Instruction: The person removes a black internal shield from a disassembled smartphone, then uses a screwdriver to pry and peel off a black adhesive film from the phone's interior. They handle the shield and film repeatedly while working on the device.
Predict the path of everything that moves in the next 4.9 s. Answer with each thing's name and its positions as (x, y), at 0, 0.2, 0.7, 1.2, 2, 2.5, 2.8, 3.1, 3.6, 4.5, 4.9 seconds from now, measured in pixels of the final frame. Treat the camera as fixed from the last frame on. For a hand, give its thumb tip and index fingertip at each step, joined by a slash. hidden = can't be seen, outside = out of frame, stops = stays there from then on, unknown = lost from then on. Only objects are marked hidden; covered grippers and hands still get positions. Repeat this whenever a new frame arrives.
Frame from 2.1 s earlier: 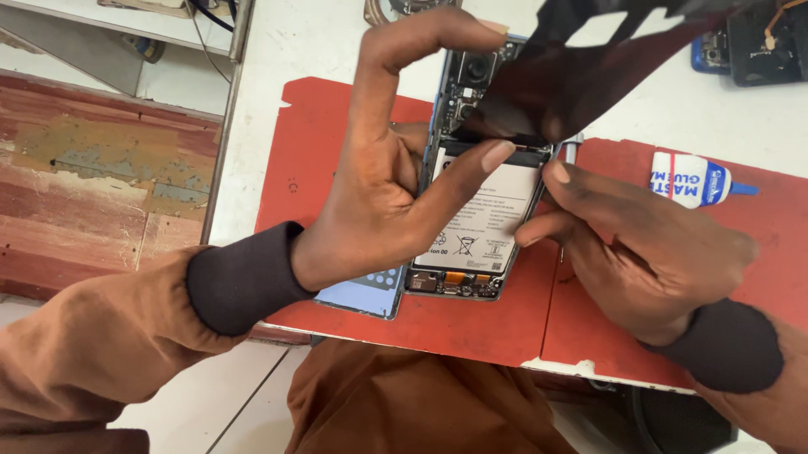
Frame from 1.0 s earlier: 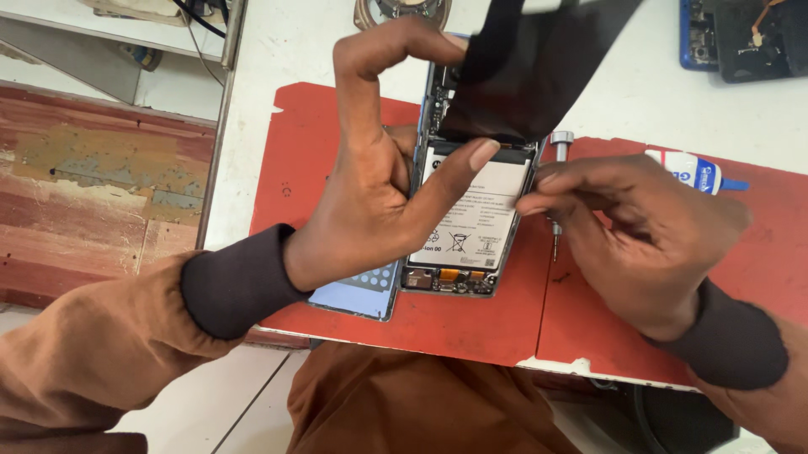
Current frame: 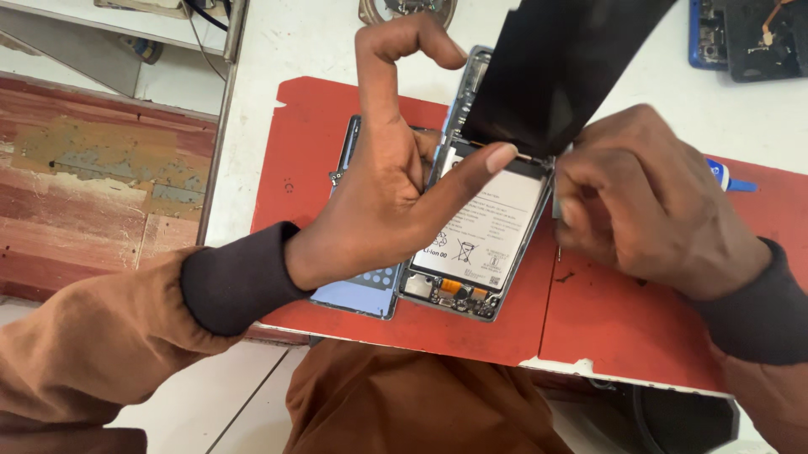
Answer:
opened blue smartphone with battery: (486, 183) (453, 124) (472, 147) (471, 157) (482, 168) (492, 175) (493, 172) (495, 170) (495, 165) (501, 175) (458, 136)
black shield film with cutouts: (555, 63) (460, 29) (511, 45) (528, 52) (583, 102) (550, 251) (530, 263) (528, 264) (512, 258) (508, 281) (488, 16)
left hand: (492, 131)/(423, 19) (451, 92)/outside (467, 122)/(399, 20) (472, 129)/(415, 23) (489, 153)/(453, 65) (484, 188)/(460, 91) (477, 190)/(450, 100) (486, 187)/(449, 99) (474, 182)/(438, 84) (477, 203)/(458, 142) (435, 115)/(367, 44)
right hand: (562, 192)/(573, 170) (601, 207)/(613, 208) (586, 159)/(597, 154) (627, 160)/(624, 195) (544, 177)/(522, 195) (572, 192)/(522, 199) (569, 199)/(513, 184) (536, 198)/(489, 179) (559, 187)/(517, 166) (554, 197)/(515, 181) (478, 266)/(462, 236)

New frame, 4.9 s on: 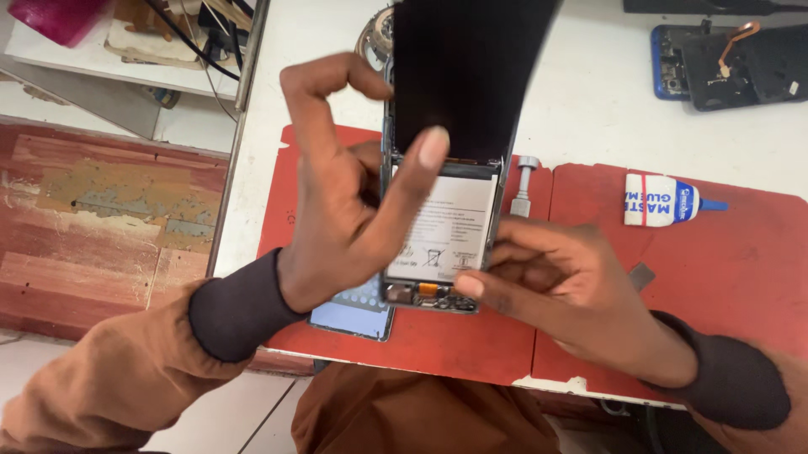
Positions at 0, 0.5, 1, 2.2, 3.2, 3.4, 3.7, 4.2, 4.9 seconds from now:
opened blue smartphone with battery: (444, 170) (455, 192) (530, 140) (489, 199) (493, 192) (499, 188) (489, 196) (477, 231) (479, 234)
black shield film with cutouts: (465, 69) (445, 70) (530, 49) (492, 94) (573, 138) (572, 244) (483, 257) (468, 275) (473, 277)
small black metal bracket: (327, 209) (327, 209) (327, 209) (359, 212) (357, 211) (353, 211) stops
left hand: (422, 154)/(359, 95) (444, 168)/(460, 154) outside (332, 217)/(326, 202) (351, 213)/(331, 193) (446, 261)/(451, 207) (436, 250)/(471, 221) (425, 258)/(436, 229) (457, 217)/(429, 149)
right hand: (469, 289)/(454, 260) (505, 267)/(477, 245) (586, 187)/(549, 170) (517, 268)/(505, 230) (526, 275)/(490, 225) (539, 274)/(505, 191) (549, 282)/(496, 208) (532, 269)/(494, 249) (503, 258)/(484, 218)

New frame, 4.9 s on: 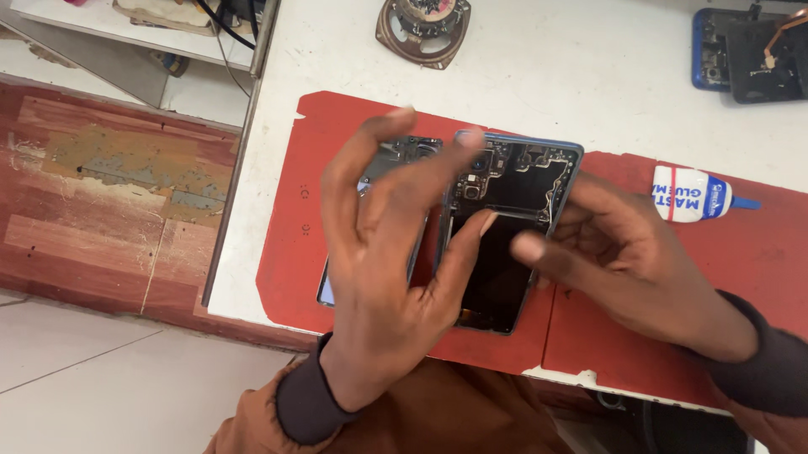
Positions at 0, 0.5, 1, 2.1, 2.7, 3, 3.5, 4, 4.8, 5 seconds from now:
black shield film with cutouts: (499, 271) (501, 279) (501, 274) (496, 243) (506, 160) (509, 129) (512, 124) (512, 116) stops
left hand: (489, 209)/(467, 135) (495, 220)/(439, 113) (479, 217)/(434, 126) (518, 308)/(525, 285) (526, 210)/(522, 177) (548, 278)/(547, 256) (508, 249)/(545, 224) (499, 228)/(506, 210) (482, 223)/(496, 202) (472, 217)/(497, 195)
right hand: (529, 252)/(510, 209) (534, 227)/(522, 215) (549, 222)/(520, 211) (548, 253)/(517, 179) (548, 224)/(516, 203) (563, 203)/(540, 218) (559, 195)/(531, 218) (553, 186)/(532, 215) (563, 181)/(527, 199) (557, 178)/(517, 207)

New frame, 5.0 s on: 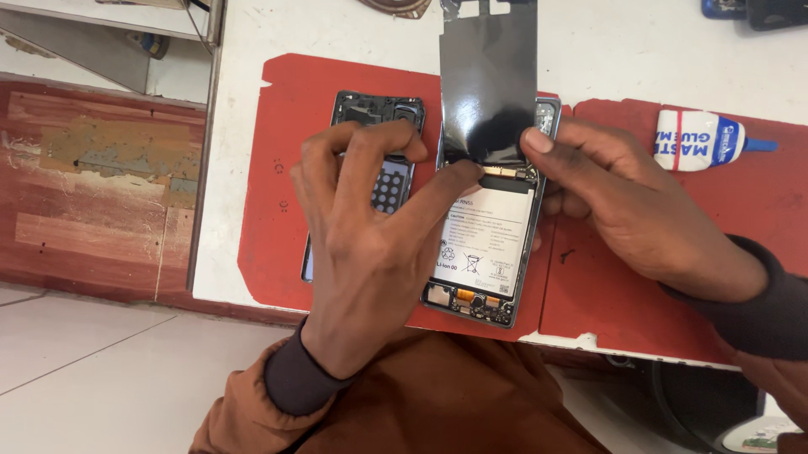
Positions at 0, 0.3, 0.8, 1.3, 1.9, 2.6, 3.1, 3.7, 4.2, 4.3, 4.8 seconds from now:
black shield film with cutouts: (489, 78) (493, 79) (503, 81) (505, 83) (502, 86) (496, 87) (499, 84) (490, 89) (543, 174) (502, 240) (488, 261)
left hand: (446, 192)/(468, 166) (451, 191)/(462, 173) (454, 189)/(465, 174) (455, 187)/(463, 167) (449, 196)/(449, 181) (444, 198)/(439, 185) (431, 201)/(461, 180) (463, 212)/(440, 107) (507, 235)/(442, 104) (507, 330)/(469, 199) (487, 266)/(469, 203)
right hand: (536, 141)/(499, 177) (537, 148)/(498, 177) (545, 155)/(513, 183) (539, 159)/(502, 180) (537, 162)/(500, 185) (535, 153)/(497, 179) (537, 149)/(495, 174) (530, 165)/(531, 198) (537, 188)/(510, 158) (534, 198)/(506, 182) (551, 222)/(496, 185)

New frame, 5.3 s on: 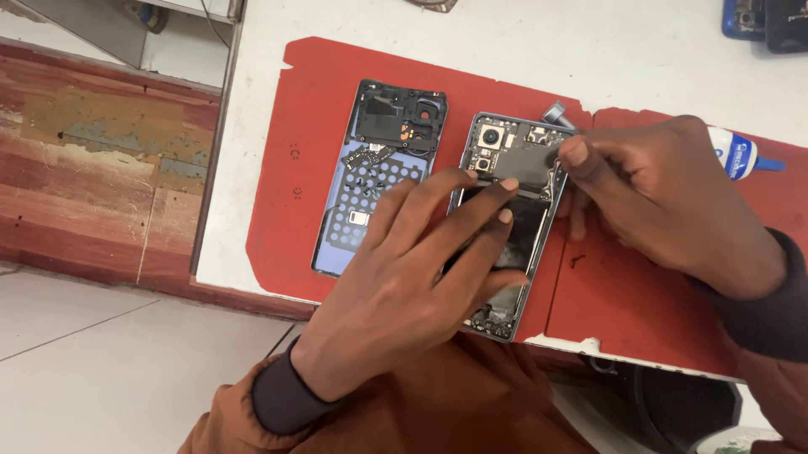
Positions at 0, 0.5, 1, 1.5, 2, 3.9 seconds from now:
opened blue smartphone with battery: (505, 224) (489, 224) (494, 223) (494, 223) (498, 225) (515, 224)
black shield film with cutouts: (511, 259) (501, 270) (477, 210) (476, 213) (478, 216) (510, 241)
silver precision screwdriver: (562, 121) (611, 123) (672, 65) (629, 93) (629, 99) (616, 114)
left hand: (512, 284)/(492, 226) (512, 278)/(512, 199) (520, 287)/(515, 208) (532, 286)/(518, 209) (524, 289)/(510, 216) unknown
right hand: (563, 153)/(563, 196) (572, 132)/(613, 86) (646, 84)/(676, 61) (647, 88)/(688, 32) (619, 100)/(678, 26) (586, 135)/(605, 59)

